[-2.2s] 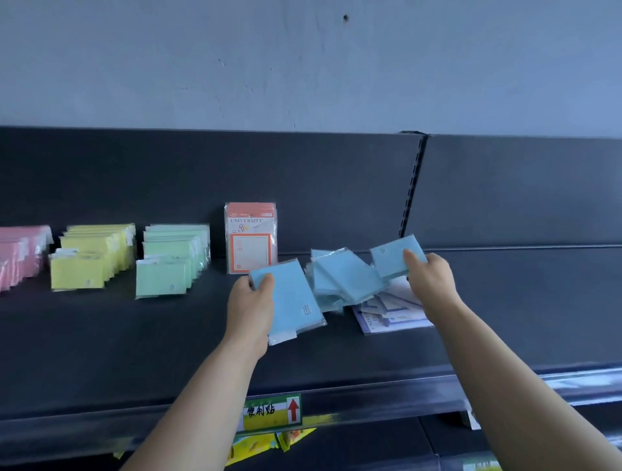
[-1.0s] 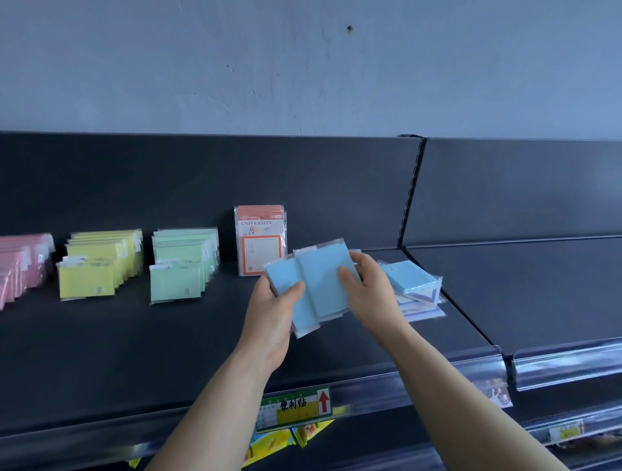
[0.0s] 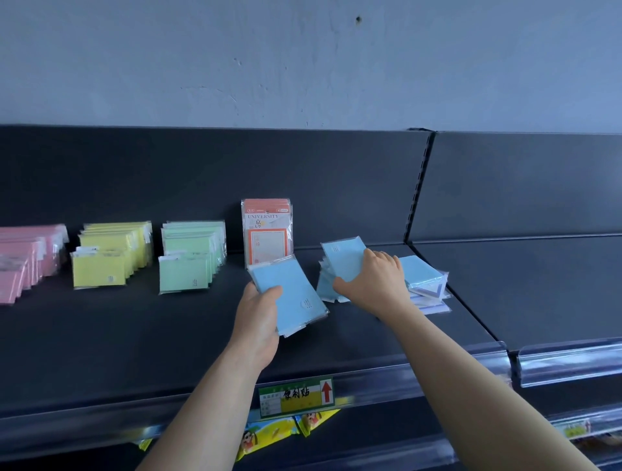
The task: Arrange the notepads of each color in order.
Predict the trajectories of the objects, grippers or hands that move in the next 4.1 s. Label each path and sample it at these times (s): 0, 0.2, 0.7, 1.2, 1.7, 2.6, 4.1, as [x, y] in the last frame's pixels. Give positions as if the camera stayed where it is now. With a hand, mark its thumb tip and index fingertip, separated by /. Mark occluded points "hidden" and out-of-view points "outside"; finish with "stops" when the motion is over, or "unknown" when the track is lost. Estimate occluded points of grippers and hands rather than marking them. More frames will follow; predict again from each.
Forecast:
stack of large blue notepads: [289, 295] [289, 293] [288, 284] [286, 286] [278, 294] [239, 285] [339, 224]
blue notepad: [418, 270] [418, 270] [418, 270] [395, 258] [407, 268] stops
large blue notepad: [346, 258] [346, 255] [295, 280] [291, 283] [282, 292] [242, 284] hidden
bunch of small blue notepads: [330, 285] [330, 285] [345, 272] [347, 276] [340, 277] [302, 310] [304, 315]
large blue notepad: hidden hidden hidden hidden hidden [335, 286] [346, 300]
left hand: [281, 287]/[280, 275] [282, 287]/[280, 275] [276, 273]/[270, 271] [269, 272]/[268, 272] [261, 278]/[266, 277] [220, 274]/[228, 271] [310, 225]/[310, 215]
right hand: [337, 278]/[362, 273] [344, 277]/[363, 255] [361, 276]/[371, 270] [386, 269]/[414, 258] [343, 280]/[352, 263] [307, 300]/[305, 277] [361, 229]/[344, 207]

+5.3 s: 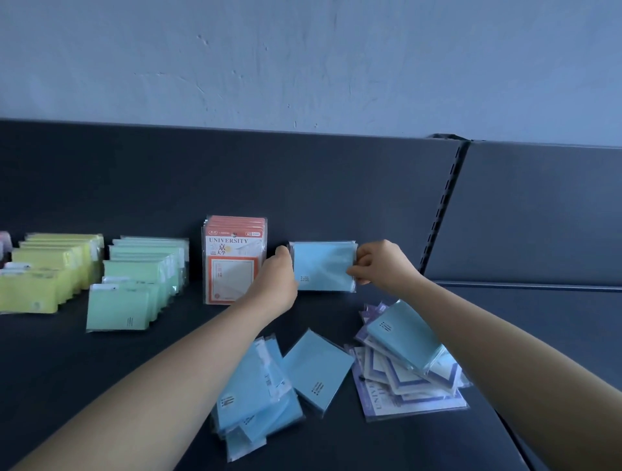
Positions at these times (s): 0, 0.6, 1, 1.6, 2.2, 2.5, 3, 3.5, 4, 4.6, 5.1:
bunch of small blue notepads: [255, 393] [255, 393] [255, 393] [222, 386] [129, 368] [142, 373] stops
large blue notepad: [317, 369] [317, 369] [317, 369] [302, 373] [293, 388] [302, 396] [309, 293] [325, 279] stops
blue notepad: hidden hidden hidden [260, 389] [313, 382] stops
left hand: [287, 278]/[288, 267] [304, 274]/[289, 258] [284, 322]/[263, 273] [223, 442]/[220, 317] outside/[219, 346] [224, 469]/[246, 331] [283, 309]/[275, 290] [288, 275]/[295, 262] [285, 279]/[291, 265] [286, 283]/[290, 262] [309, 275]/[292, 247]
right hand: [355, 273]/[361, 272] [355, 280]/[368, 268] [332, 303]/[342, 265] [298, 388]/[327, 330] [302, 394]/[315, 347] [282, 347]/[288, 319] [337, 288]/[340, 281] [356, 287]/[368, 292] [358, 287]/[368, 288] [355, 293]/[366, 293] [369, 284]/[391, 283]

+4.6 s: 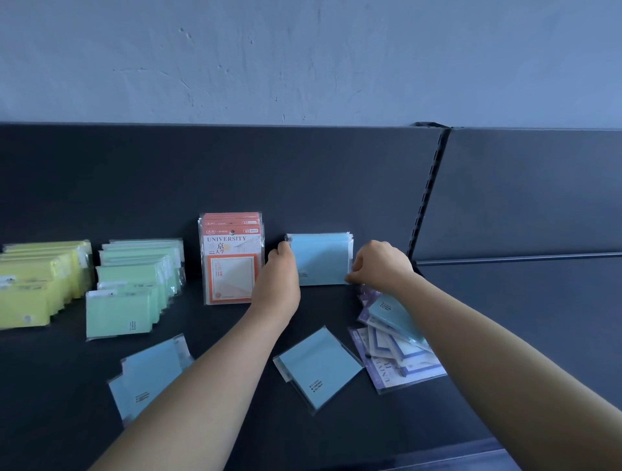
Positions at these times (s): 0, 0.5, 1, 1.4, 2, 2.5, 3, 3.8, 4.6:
blue notepad: [393, 316] [393, 316] [405, 327] [299, 358] [312, 356] [314, 361] [295, 372] [324, 285] [323, 275]
blue notepad: [320, 367] [320, 367] [320, 367] [321, 360] [322, 358] [309, 351] hidden hidden hidden
blue notepad: hidden hidden hidden [429, 320] [431, 321] [376, 315] [298, 378] [325, 290] [324, 279]
left hand: [285, 275]/[287, 254] [309, 265]/[290, 238] [393, 318]/[373, 314] [293, 357]/[283, 346] [299, 367]/[294, 338] [288, 364]/[298, 334] [279, 372]/[266, 309] [304, 291]/[300, 276] [306, 279]/[293, 261]
right hand: [352, 279]/[362, 278] [366, 268]/[386, 266] [411, 323]/[407, 293] [347, 350]/[346, 317] [374, 343]/[364, 319] [378, 352]/[386, 280] [309, 379]/[311, 295] [346, 293]/[349, 281] [332, 296]/[346, 274]

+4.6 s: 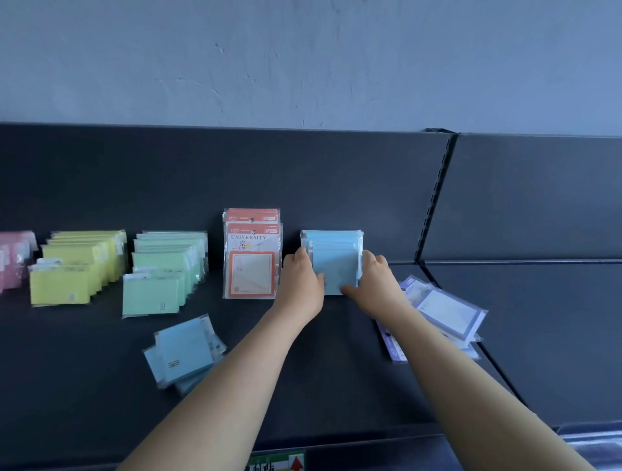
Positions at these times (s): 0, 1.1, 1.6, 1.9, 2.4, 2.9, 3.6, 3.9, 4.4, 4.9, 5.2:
bunch of small blue notepads: [185, 353] [202, 351] [199, 344] [204, 337] [164, 328] [114, 341] [282, 318] [322, 302] [341, 286] [336, 281] [336, 283]
left hand: [320, 271]/[308, 254] [152, 352]/[153, 328] [155, 334]/[165, 323] [155, 341]/[158, 329] [148, 331]/[144, 314] [84, 330]/[86, 317] [279, 320]/[263, 298] [310, 296]/[306, 279] [322, 290]/[314, 282] [313, 295]/[305, 263] [319, 293]/[307, 273]
right hand: [344, 288]/[357, 268] [248, 330]/[257, 319] [246, 323]/[235, 321] [243, 332]/[247, 285] [202, 323]/[222, 334] [200, 353]/[228, 326] [292, 306]/[292, 324] [331, 300]/[338, 279] [369, 293]/[368, 282] [348, 291]/[368, 297] [351, 295]/[371, 303]

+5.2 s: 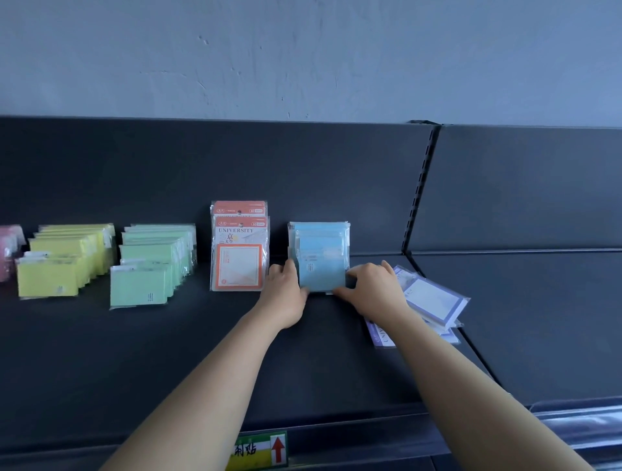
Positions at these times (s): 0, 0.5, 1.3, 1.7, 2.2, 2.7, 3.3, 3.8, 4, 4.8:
stack of purple-bordered notepads: [429, 305] [429, 305] [406, 308] [412, 297] [400, 286] [323, 268] [385, 292] [327, 285] [334, 283] [388, 271]
purple-bordered notepad: hidden hidden hidden [489, 343] [489, 343] [489, 343] [489, 343] [455, 332] [472, 299] [445, 279]
left hand: [306, 283]/[295, 264] [312, 282]/[296, 265] [386, 292]/[366, 269] [417, 306]/[370, 303] [395, 294]/[386, 295] [328, 274]/[321, 266] [388, 283]/[383, 269] [335, 287]/[323, 274] [344, 284]/[331, 270] [391, 290]/[382, 271]
right hand: [337, 285]/[357, 292] [329, 284]/[349, 280] [415, 300]/[434, 291] [467, 284]/[467, 293] [439, 285]/[450, 295] [405, 313]/[420, 298] [420, 293]/[418, 262] [414, 345]/[409, 291] [426, 295]/[430, 281] [423, 299]/[414, 276]

